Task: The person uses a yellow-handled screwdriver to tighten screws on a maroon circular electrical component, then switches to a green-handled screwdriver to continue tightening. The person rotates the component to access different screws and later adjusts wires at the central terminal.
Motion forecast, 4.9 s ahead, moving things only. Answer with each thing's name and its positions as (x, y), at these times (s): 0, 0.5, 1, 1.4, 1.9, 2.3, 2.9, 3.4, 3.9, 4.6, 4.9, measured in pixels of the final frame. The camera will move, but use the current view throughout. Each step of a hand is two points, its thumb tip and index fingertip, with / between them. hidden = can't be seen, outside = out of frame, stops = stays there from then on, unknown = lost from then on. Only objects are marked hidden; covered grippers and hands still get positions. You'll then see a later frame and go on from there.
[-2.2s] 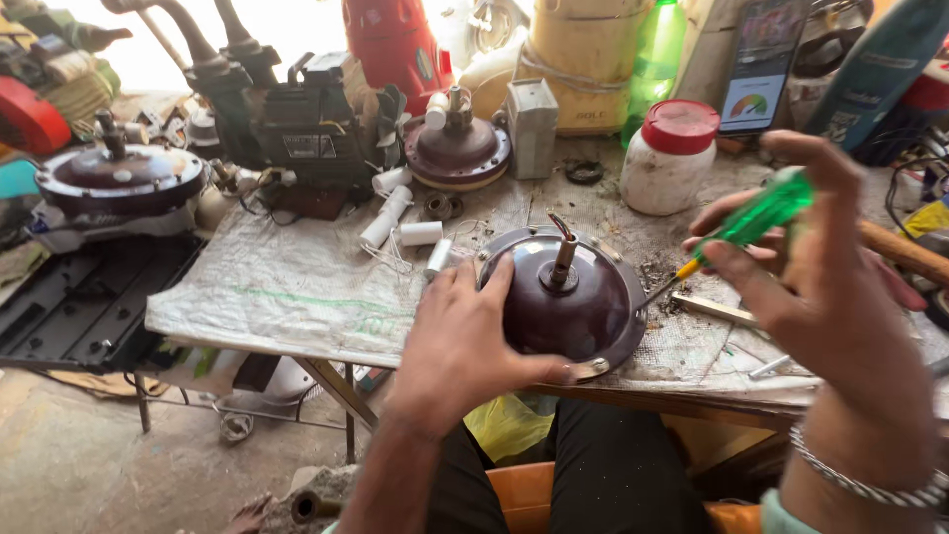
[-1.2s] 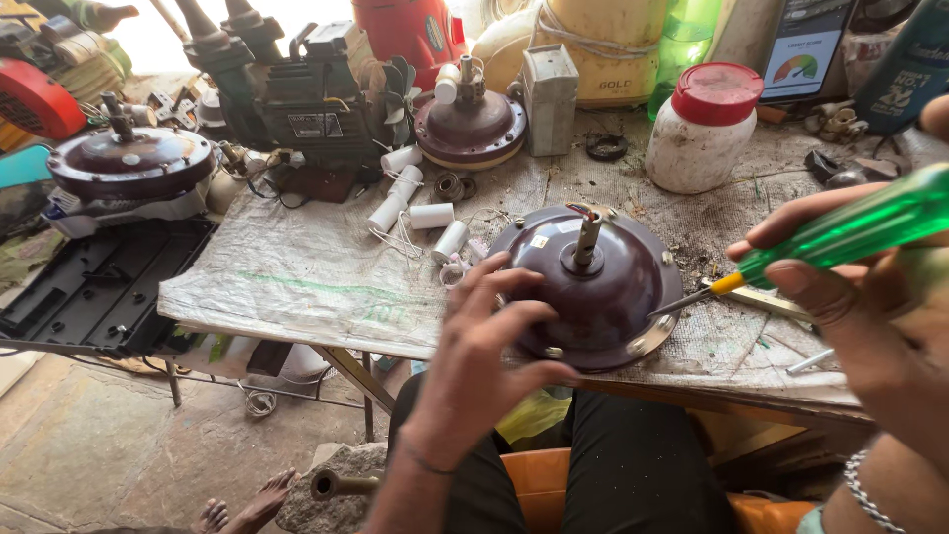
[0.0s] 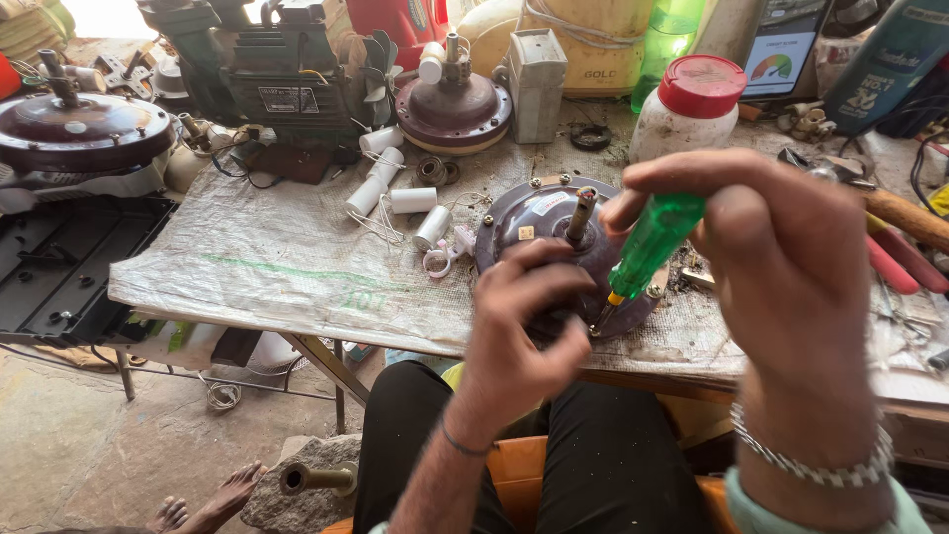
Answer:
maroon circular fan motor: (569, 258) (580, 269) (569, 258) (569, 259) (563, 265) (569, 266) (603, 251) (680, 268) (741, 285) (590, 266) (582, 263)
green-handled screwdriver: (641, 255) (627, 278) (782, 231) (803, 202) (815, 210) stops
left hand: (581, 325)/(587, 284) (609, 231)/(572, 188) (584, 217)/(594, 185) (618, 223)/(558, 197) (576, 217)/(580, 179) (596, 219)/(548, 205) (533, 10)/(515, 125) outside/(556, 87) outside/(615, 75) (583, 185)/(603, 202) (553, 192)/(552, 177)
right hand: (687, 201)/(647, 159) (782, 202)/(706, 270) (783, 198)/(813, 152) (775, 240)/(813, 206) (614, 342)/(636, 229) (596, 342)/(619, 226) (651, 300)/(704, 140) (666, 343)/(665, 213) (817, 301)/(691, 197) (709, 228)/(610, 219) (838, 198)/(862, 166)

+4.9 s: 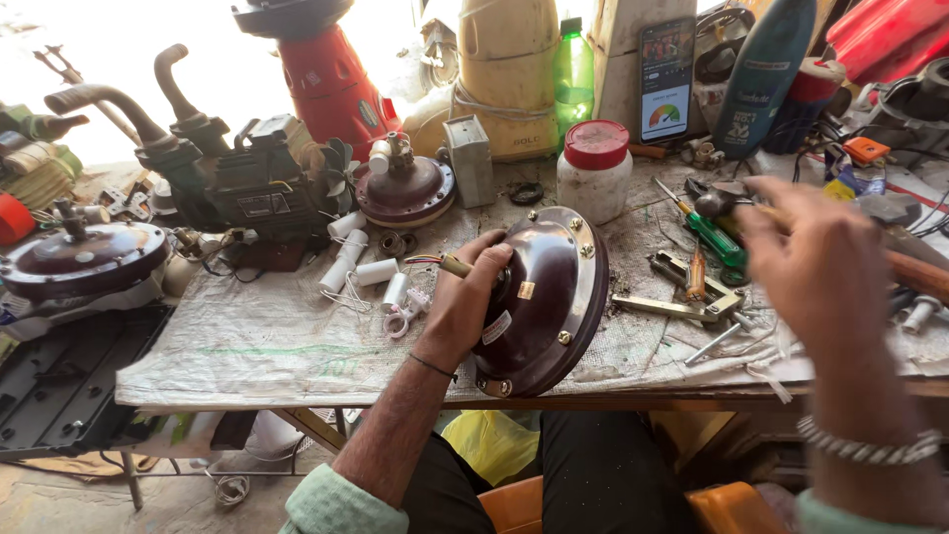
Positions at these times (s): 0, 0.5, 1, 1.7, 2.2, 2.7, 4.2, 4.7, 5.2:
maroon circular fan motor: (541, 303) (541, 263) (538, 263) (548, 304) (545, 323) (544, 323) (539, 319) (543, 319) (625, 324)
wooden-handled hammer: (801, 230) (852, 173) (760, 303) (812, 202) (766, 243) stops
left hand: (501, 246)/(503, 232) (491, 212)/(513, 222) (487, 213)/(512, 229) (532, 260)/(492, 226) (579, 319)/(495, 253) (573, 330)/(491, 277) (589, 299)/(510, 234) (574, 216)/(577, 257) (558, 101)/(534, 184)
right hand: (742, 212)/(758, 182) (829, 199)/(843, 202) (773, 325)/(791, 301) (804, 227)/(825, 200) (593, 273)/(567, 236) (524, 287)/(528, 245) (538, 278)/(563, 220) (553, 405)/(616, 308) (570, 402)/(591, 262)

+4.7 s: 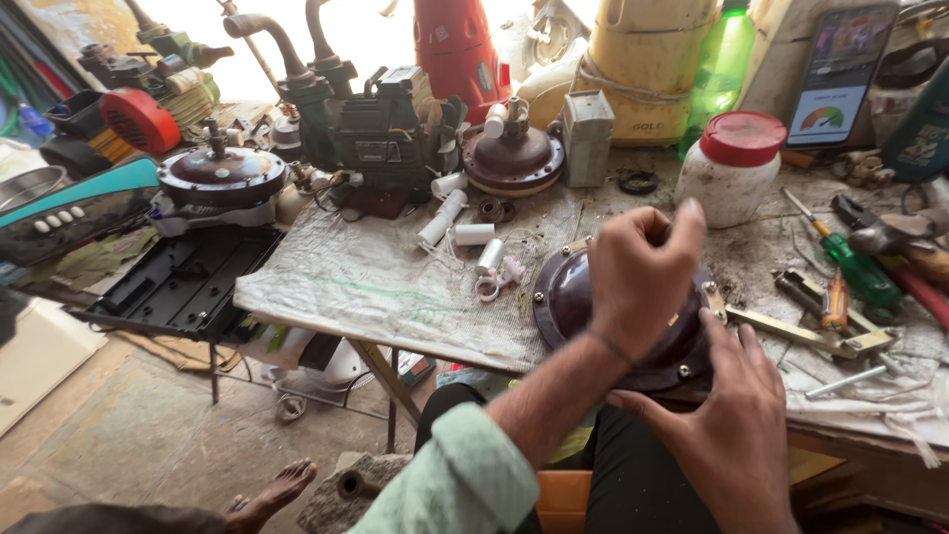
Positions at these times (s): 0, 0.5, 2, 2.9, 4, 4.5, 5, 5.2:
maroon circular fan motor: (629, 314) (752, 337) (821, 339) (768, 361) (631, 315) stops
yellow-handled screwdriver: (835, 300) (835, 300) (835, 300) (835, 300) (835, 300) (835, 300) (834, 291) (778, 277)
left hand: (692, 213)/(683, 257) (726, 79)/(673, 167) outside/(703, 102) (735, 34)/(650, 164) (630, 224)/(639, 208) (610, 264)/(612, 236) (621, 276)/(616, 241) (621, 280)/(608, 235)
right hand: (618, 403)/(711, 319) (665, 401)/(708, 264) (943, 308)/(935, 215) (830, 412)/(806, 296) (671, 299)/(671, 262) (855, 294)/(855, 273) (814, 297)/(817, 257) (789, 300)/(762, 253)

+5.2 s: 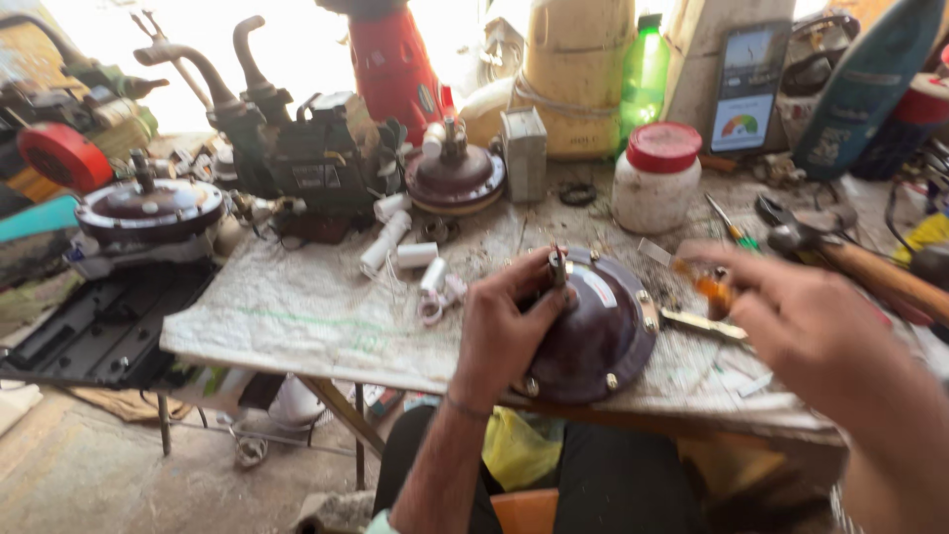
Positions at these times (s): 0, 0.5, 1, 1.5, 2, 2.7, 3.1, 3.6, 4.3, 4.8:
yellow-handled screwdriver: (700, 279) (610, 329) (631, 323) (618, 299) (611, 294) (612, 291) (605, 294) (614, 291) (634, 286) (652, 287)
left hand: (568, 291)/(552, 247) (560, 265)/(562, 250) (508, 264)/(515, 289) (546, 297)/(540, 306) (546, 300)/(544, 289) (543, 303)/(543, 283) (534, 279)/(536, 294) (539, 293)/(545, 283) (558, 279)/(561, 267) (551, 280)/(550, 276)
right hand: (726, 299)/(698, 255) (604, 350)/(615, 319) (625, 346)/(632, 314) (566, 304)/(553, 278) (562, 305)/(560, 283) (559, 302)/(558, 283) (556, 302)/(557, 282) (559, 297)/(555, 277) (578, 291)/(577, 271) (585, 286)/(600, 278)

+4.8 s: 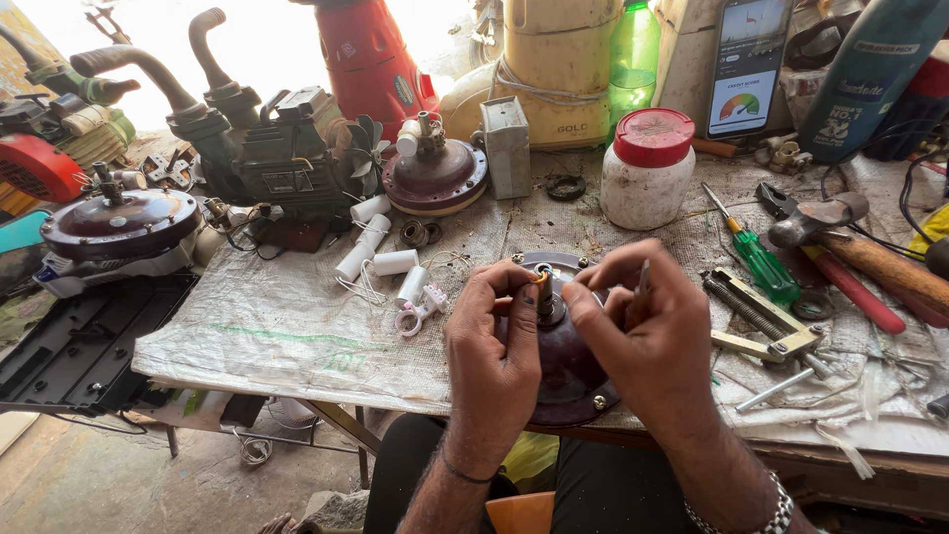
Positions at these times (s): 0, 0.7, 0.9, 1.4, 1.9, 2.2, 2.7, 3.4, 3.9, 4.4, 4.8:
yellow-handled screwdriver: (639, 298) (625, 297) (630, 293) (639, 280) (650, 278) (648, 275) (618, 290) (628, 296) (625, 285) (616, 301) (648, 268)
left hand: (534, 287)/(534, 283) (543, 289)/(555, 260) (543, 289)/(547, 263) (548, 284)/(560, 266) (528, 276)/(537, 274) (500, 266)/(509, 264) (484, 262)/(488, 271) (552, 294)/(511, 244) (567, 277)/(567, 269) (566, 268)/(568, 275) (570, 280)/(568, 278)
right hand: (572, 290)/(588, 282) (565, 288)/(569, 271) (573, 292)/(574, 273) (582, 279)/(584, 268) (581, 282)/(583, 274) (585, 278)/(590, 273) (585, 272)/(582, 258) (573, 291)/(578, 277) (591, 263)/(592, 285) (592, 275)/(586, 257) (603, 253)/(593, 289)

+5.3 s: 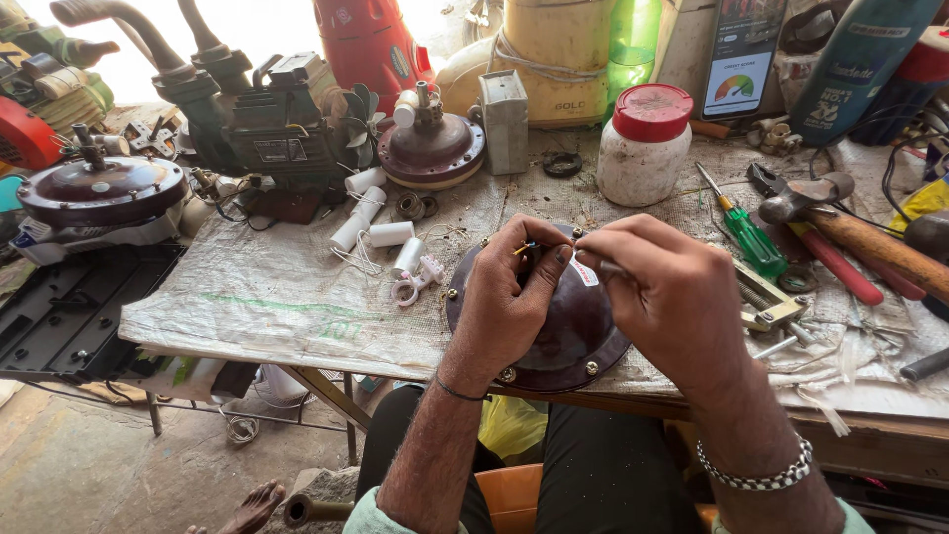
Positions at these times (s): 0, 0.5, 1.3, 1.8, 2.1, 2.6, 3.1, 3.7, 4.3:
yellow-handled screwdriver: (614, 268) hidden hidden (630, 266) (632, 264) (635, 261) (652, 259) (625, 274) (632, 268)
right hand: (598, 256)/(588, 243) (600, 249)/(609, 231) (589, 252)/(594, 228) (592, 241)/(596, 263) (587, 241)/(599, 226) (584, 243)/(591, 239) (589, 246)/(586, 258) (592, 253)/(588, 251) (592, 243)/(590, 240)

